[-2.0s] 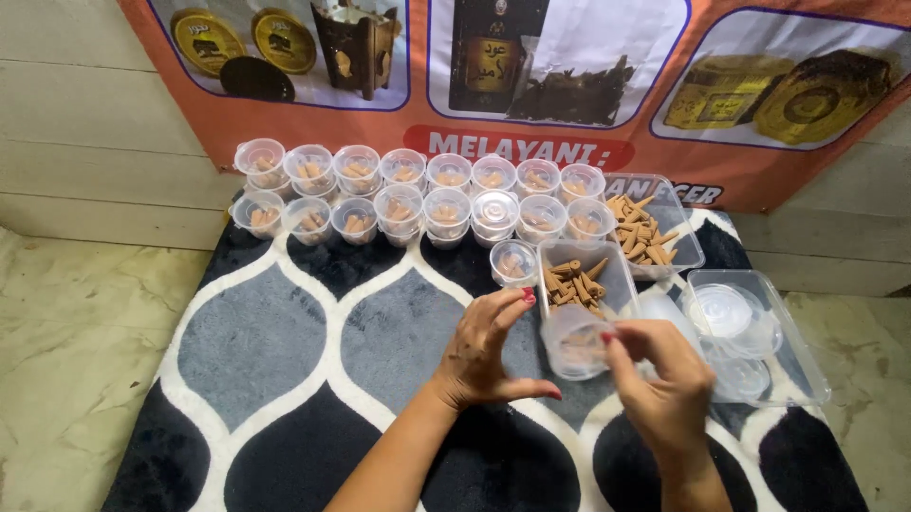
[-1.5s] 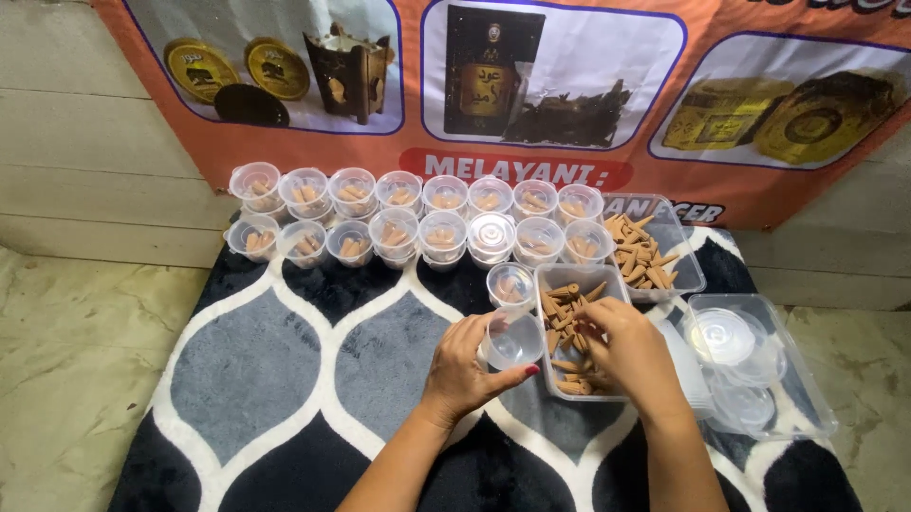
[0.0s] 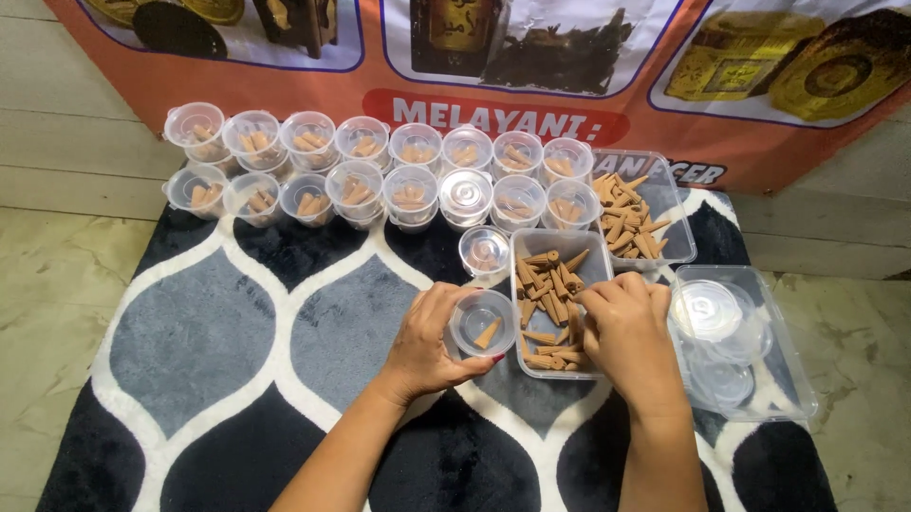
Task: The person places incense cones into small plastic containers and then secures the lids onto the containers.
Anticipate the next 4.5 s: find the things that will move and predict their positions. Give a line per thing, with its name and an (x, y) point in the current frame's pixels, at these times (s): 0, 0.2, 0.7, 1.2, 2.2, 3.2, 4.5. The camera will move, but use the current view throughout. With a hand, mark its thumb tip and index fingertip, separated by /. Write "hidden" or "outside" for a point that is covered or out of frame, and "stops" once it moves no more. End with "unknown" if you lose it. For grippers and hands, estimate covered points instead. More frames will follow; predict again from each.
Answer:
right hand: (591, 310)/(576, 309) (584, 320)/(572, 329) (573, 318)/(566, 326) (514, 325)/(490, 322) (558, 347)/(548, 350) (503, 348)/(498, 347) (576, 320)/(572, 319)

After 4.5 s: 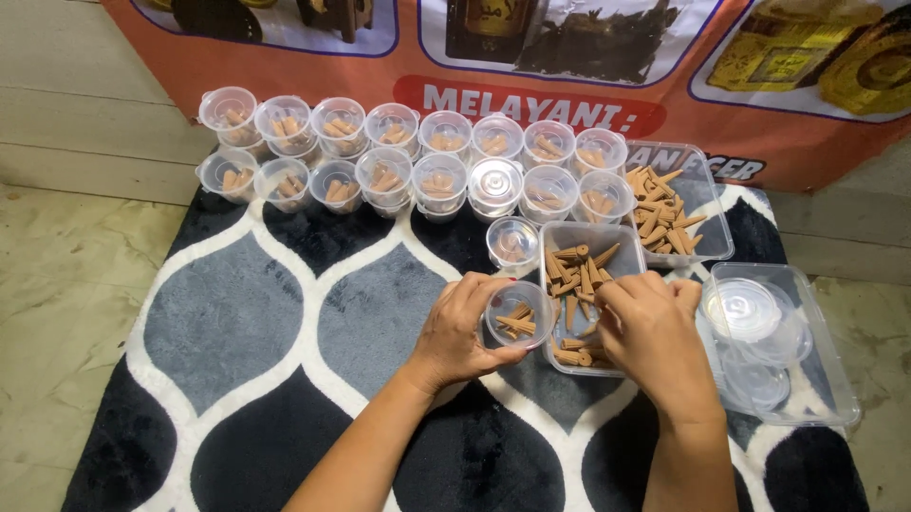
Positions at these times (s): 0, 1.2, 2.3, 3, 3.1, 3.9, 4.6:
clear rectangular lid tray: (779, 344) (779, 344) (779, 344) (779, 344) (779, 344) (763, 334) (762, 335)
brown incense cone: hidden hidden (544, 293) (514, 317) (514, 318) hidden hidden
left hand: (535, 352)/(514, 283) (534, 348)/(513, 280) (535, 352)/(514, 282) (528, 346)/(511, 282) (527, 346)/(511, 282) (518, 342)/(503, 280) (516, 341)/(501, 278)
right hand: (606, 314)/(602, 313) (609, 310)/(577, 294) (554, 304)/(550, 298) (561, 336)/(551, 322) (586, 328)/(578, 318) (738, 373)/(740, 303) (761, 348)/(776, 314)

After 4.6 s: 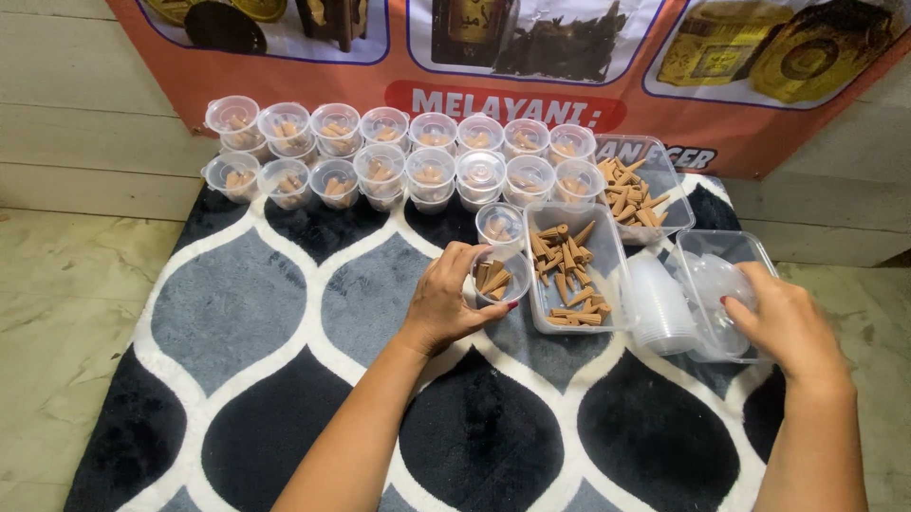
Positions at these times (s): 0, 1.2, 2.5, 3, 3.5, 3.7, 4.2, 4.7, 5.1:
small clear plastic cup: (498, 277) (496, 273) (458, 255) (451, 257) (456, 260) (453, 259) (458, 259) (459, 267) (463, 267)
bunch of clear plastic lids: (723, 287) (578, 375) stops
left hand: (509, 307)/(492, 249) (507, 302)/(489, 248) (450, 286)/(453, 223) (436, 244)/(446, 226) (442, 242)/(448, 227) (444, 247)/(444, 226) (454, 253)/(448, 228) (460, 252)/(462, 232) (468, 253)/(466, 231)
right hand: (727, 306)/(737, 276) (641, 402)/(652, 403) (489, 254)/(487, 247) (467, 269)/(488, 257) (472, 269)/(488, 257) (470, 270)/(481, 251) (477, 267)/(487, 266) (471, 263)/(478, 248) (472, 263)/(480, 244)

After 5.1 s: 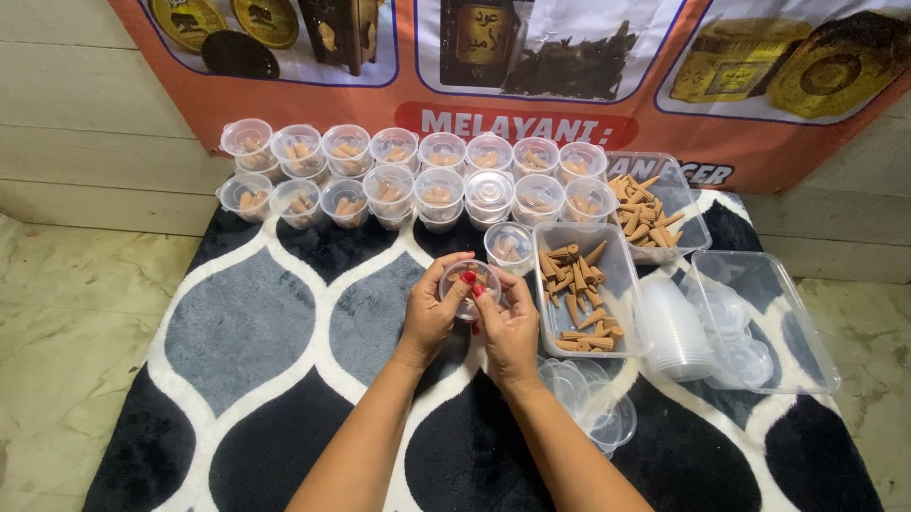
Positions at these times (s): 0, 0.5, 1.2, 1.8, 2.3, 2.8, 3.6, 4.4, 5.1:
left hand: (474, 276)/(473, 253) (476, 275)/(475, 254) (459, 286)/(453, 259) (475, 277)/(466, 263) (472, 276)/(454, 258) (460, 289)/(450, 260) (462, 287)/(464, 260) (470, 291)/(468, 254) (460, 289)/(453, 267)
right hand: (478, 285)/(487, 265) (479, 284)/(488, 269) (489, 284)/(497, 278) (485, 281)/(486, 271) (492, 283)/(496, 279) (482, 290)/(495, 278) (479, 287)/(492, 284) (489, 289)/(495, 288) (485, 292)/(496, 279)

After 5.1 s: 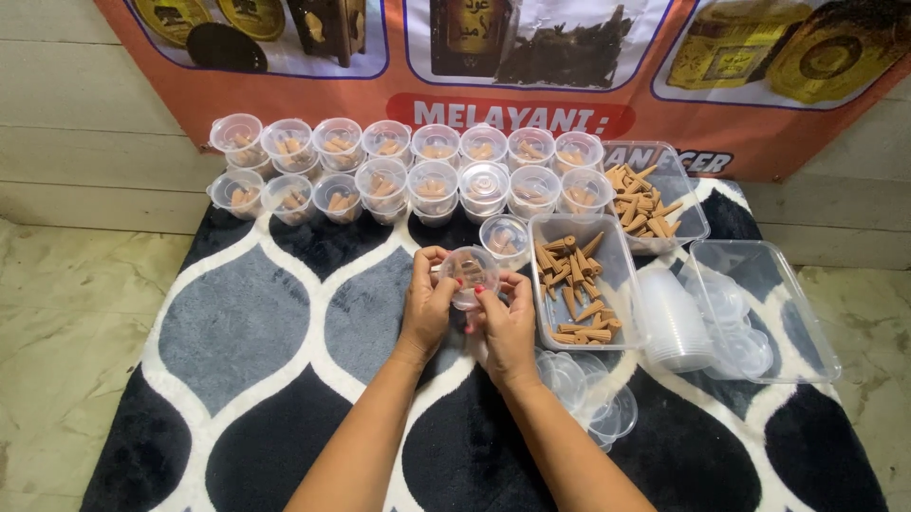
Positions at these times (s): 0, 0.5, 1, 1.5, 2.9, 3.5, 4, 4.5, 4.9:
left hand: (456, 284)/(449, 262) (452, 280)/(447, 262) (459, 281)/(458, 260) (459, 282)/(463, 261) (459, 273)/(464, 255) (468, 291)/(456, 256) (470, 286)/(456, 256) (454, 262)/(456, 255) (462, 271)/(467, 251)

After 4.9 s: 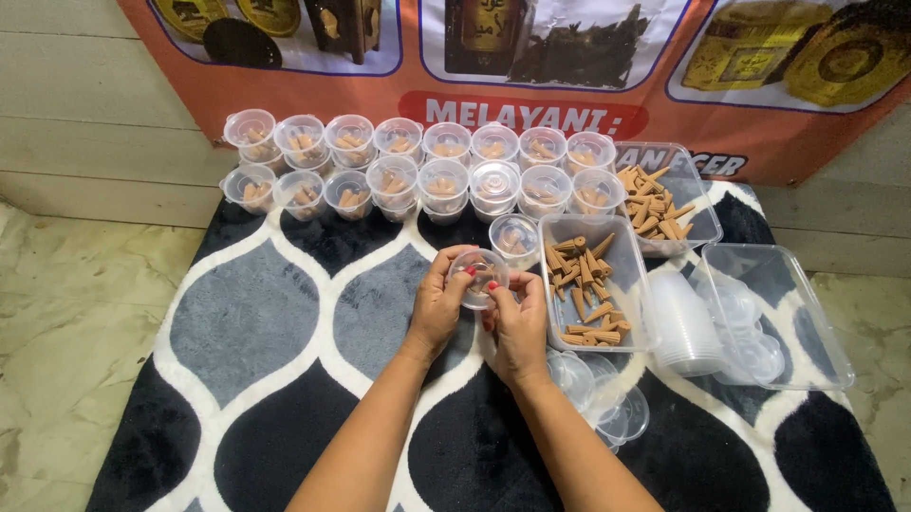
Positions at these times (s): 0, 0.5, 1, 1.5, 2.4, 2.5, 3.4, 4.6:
left hand: (471, 270)/(476, 251) (471, 263)/(478, 255) (497, 278)/(474, 257) (503, 280)/(475, 254) (493, 277)/(468, 255) (473, 263)/(464, 255) (472, 270)/(473, 250) (466, 274)/(470, 252)
right hand: (492, 285)/(503, 278) (471, 287)/(492, 263) (510, 270)/(490, 253) (510, 270)/(489, 254) (506, 274)/(493, 254) (506, 275)/(493, 253) (513, 274)/(499, 253) (487, 284)/(500, 278)

